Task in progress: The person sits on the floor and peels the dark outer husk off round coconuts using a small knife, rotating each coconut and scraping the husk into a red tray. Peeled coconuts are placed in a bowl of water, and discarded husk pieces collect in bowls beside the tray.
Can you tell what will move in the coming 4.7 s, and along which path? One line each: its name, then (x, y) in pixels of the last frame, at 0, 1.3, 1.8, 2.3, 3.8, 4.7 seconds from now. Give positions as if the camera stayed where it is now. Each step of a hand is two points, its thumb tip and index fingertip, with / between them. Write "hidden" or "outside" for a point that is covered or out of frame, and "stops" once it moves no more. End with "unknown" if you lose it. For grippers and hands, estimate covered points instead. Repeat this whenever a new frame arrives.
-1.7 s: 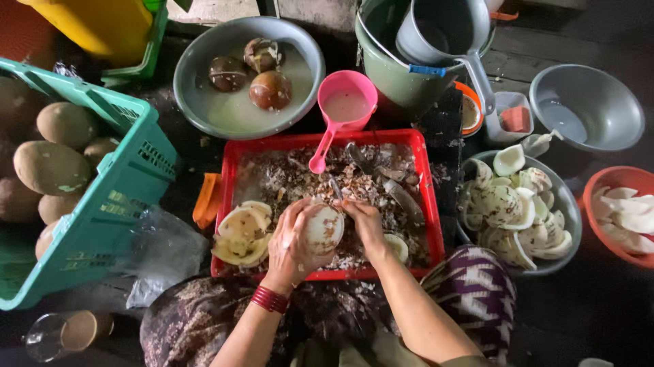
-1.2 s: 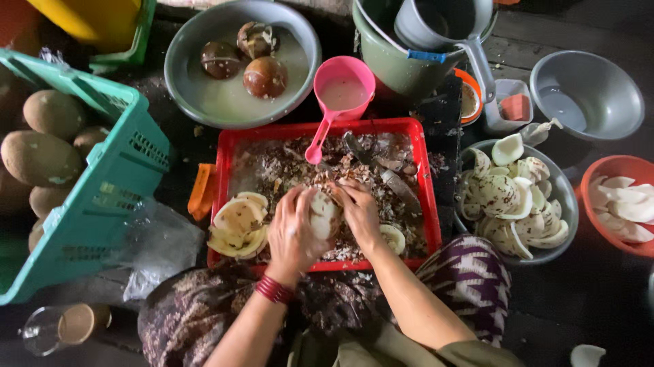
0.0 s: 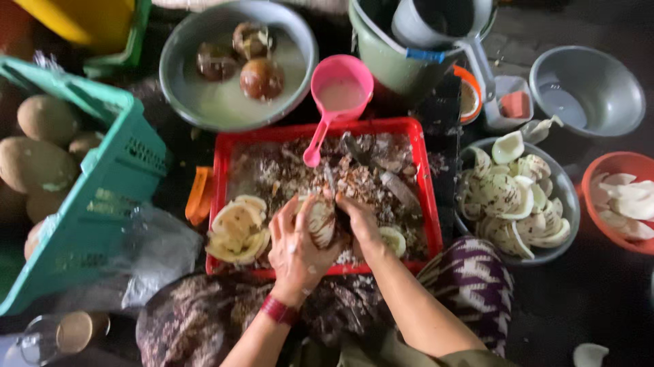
small dark peeling knife: (331, 187) (319, 188) (345, 181) (323, 192) (328, 195) (316, 192)
left hand: (340, 238)/(310, 192) (327, 223)/(308, 195) (328, 242)/(311, 205) (330, 234)/(312, 195) (329, 247)/(301, 193) (328, 225)/(310, 194)
right hand: (343, 197)/(328, 194) (325, 203)/(323, 195) (347, 194)/(339, 190) (325, 200)/(322, 193) (339, 204)/(331, 200) (316, 200)/(307, 201)

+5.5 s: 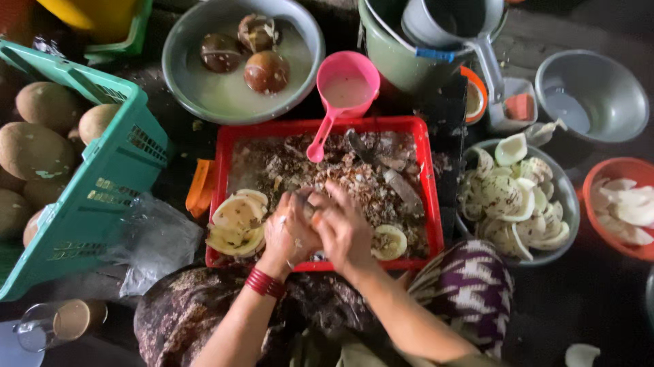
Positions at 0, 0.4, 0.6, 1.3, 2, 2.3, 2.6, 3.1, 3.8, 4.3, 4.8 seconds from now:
small dark peeling knife: (305, 205) (316, 193) (324, 191) (300, 211) (313, 202) (319, 198) (298, 208) (320, 180) (325, 181) (305, 202) (344, 178)
left hand: (331, 224)/(313, 188) (329, 228)/(313, 199) (325, 237)/(320, 188) (333, 227)/(309, 188) (327, 243)/(322, 190) (329, 227)/(310, 188) (330, 225)/(309, 190) (329, 239)/(316, 195) (328, 242)/(313, 195) (332, 228)/(307, 190) (331, 242)/(310, 188)
right hand: (328, 206)/(326, 195) (326, 204)/(325, 197) (330, 193)/(328, 195) (319, 216)/(320, 203) (334, 198)/(330, 205) (331, 201)/(328, 194) (317, 212)/(316, 200) (330, 198)/(325, 196) (328, 197)/(322, 201) (325, 201)/(325, 191) (340, 200)/(334, 201)

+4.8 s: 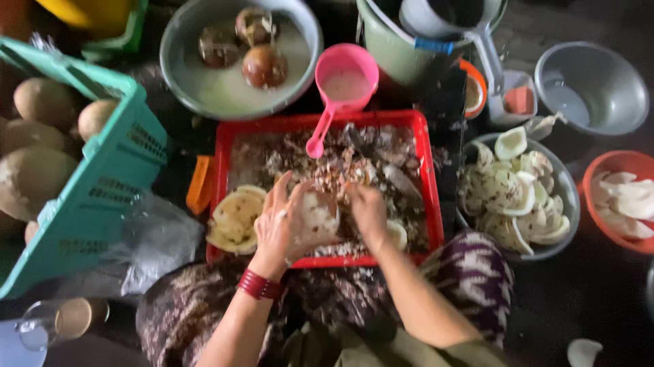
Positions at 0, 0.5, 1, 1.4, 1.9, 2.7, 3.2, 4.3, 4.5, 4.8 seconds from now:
peeled white coconut: (315, 216) (309, 213) (302, 216) (316, 213) (315, 214) (314, 212) (314, 212) (318, 213) (309, 214) (312, 214)
small dark peeling knife: (345, 173) (312, 198) (293, 199) (340, 177) (319, 189) (332, 177) (330, 180) (343, 175) (315, 200) (319, 198)
left hand: (333, 237)/(311, 183) (333, 228)/(314, 192) (328, 224)/(311, 187) (333, 238)/(313, 184) (333, 224)/(313, 188) (330, 229)/(308, 186) (333, 228)/(310, 186) (333, 237)/(311, 184) (330, 224)/(315, 185) (329, 221)/(314, 187)
right hand: (341, 196)/(335, 197) (325, 200)/(327, 197) (311, 210)/(309, 192) (337, 195)/(337, 198) (324, 189)/(321, 190) (340, 191)/(332, 193) (330, 192)/(325, 190) (341, 193)/(334, 191) (323, 206)/(320, 195) (328, 201)/(327, 202)

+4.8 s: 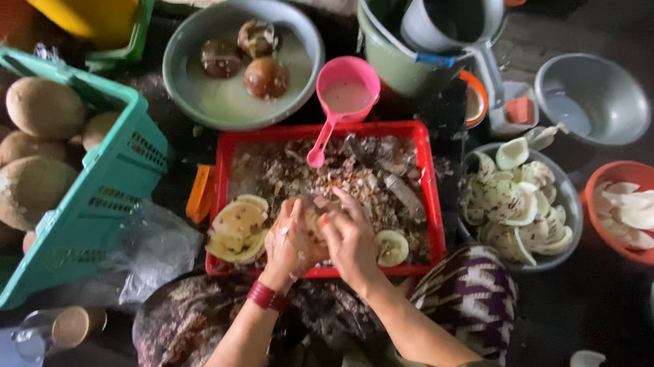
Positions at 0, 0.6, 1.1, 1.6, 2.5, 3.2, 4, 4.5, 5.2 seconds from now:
small dark peeling knife: (321, 207) (325, 184) (301, 217) (315, 190) hidden (335, 187) (301, 203) (333, 184) (326, 180)
left hand: (331, 230)/(315, 196) (333, 250)/(318, 200) (329, 229)/(313, 192) (333, 249)/(307, 199) (324, 246)/(310, 196) (335, 243)/(312, 205) (332, 237)/(309, 194) stops
right hand: (330, 210)/(329, 211) (325, 209)/(325, 205) (317, 216)/(315, 199) (320, 202)/(318, 195) (334, 197)/(331, 196) (345, 193)/(333, 197) (328, 204)/(328, 204) (340, 204)/(327, 198) (325, 194)/(318, 191)

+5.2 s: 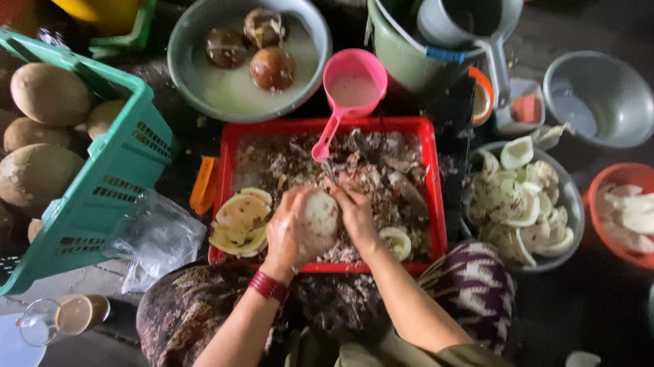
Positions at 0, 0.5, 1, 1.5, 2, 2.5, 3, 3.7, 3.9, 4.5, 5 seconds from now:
peeled white coconut: (316, 218) (315, 209) (314, 210) (290, 194) (294, 191) (292, 190) (293, 195) (301, 189) (286, 190) (286, 192) (315, 209)
small dark peeling knife: (331, 176) (338, 180) (356, 195) (347, 196) (347, 196) (347, 196) (347, 196) (347, 196) (347, 196) hidden hidden
large knife with grey handle: (388, 171) (388, 171) (388, 171) (389, 168) (337, 182) (379, 242) (315, 214) (319, 209) (317, 215) (329, 196) (379, 201)
left hand: (333, 234)/(314, 191) (337, 225)/(303, 187) (326, 234)/(307, 182) (249, 193)/(285, 179) (256, 184)/(288, 174) (254, 184)/(283, 172) (256, 186)/(286, 173) (271, 187)/(300, 176) (267, 194)/(271, 170) (285, 208)/(264, 172) (296, 214)/(306, 183)
right hand: (329, 191)/(322, 187) (341, 187)/(342, 184) (364, 197)/(368, 191) (404, 193)/(415, 172) (355, 228)/(364, 221) (371, 289)/(380, 267) (344, 263)/(350, 243) (337, 245)/(344, 222) (344, 264)/(349, 245) (347, 243)/(355, 230) (325, 251)/(319, 180)

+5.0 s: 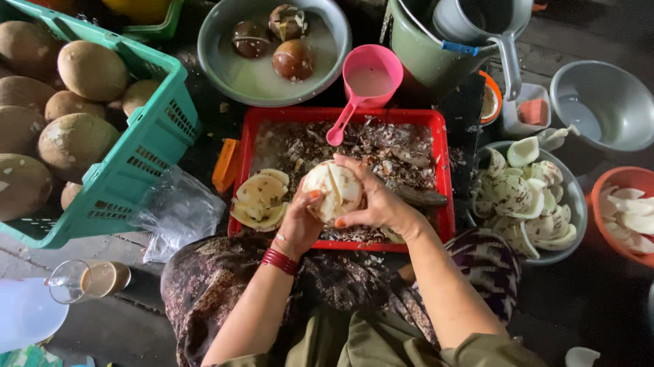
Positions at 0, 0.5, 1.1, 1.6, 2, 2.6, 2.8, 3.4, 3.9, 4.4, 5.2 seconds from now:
peeled white coconut: (332, 192) (337, 202) (321, 214) (337, 199) (341, 207) (326, 208) (310, 209) (263, 69) (272, 85) (269, 82) (262, 80)
white coconut half: hidden hidden (389, 182) (345, 201) (346, 205) (334, 212) (328, 196) (292, 82) (287, 88) (291, 98) (285, 99)
left hand: (314, 195)/(323, 169) (345, 217)/(328, 177) (300, 211)/(324, 175) (315, 203)/(319, 173) (336, 215)/(330, 182) (308, 227)/(317, 182) (289, 234)/(309, 194) (240, 54)/(255, 74) (262, 77)/(263, 77) (263, 85)/(257, 74) (247, 72)/(252, 77)
right hand: (340, 232)/(338, 164) (348, 226)/(346, 175) (400, 177)/(388, 167) (360, 196)/(345, 193) (363, 213)/(352, 186) (347, 215)/(333, 184) (355, 200)/(330, 174) (287, 81)/(301, 71) (288, 76)/(287, 59) (299, 89)/(308, 83) (290, 96)/(298, 98)

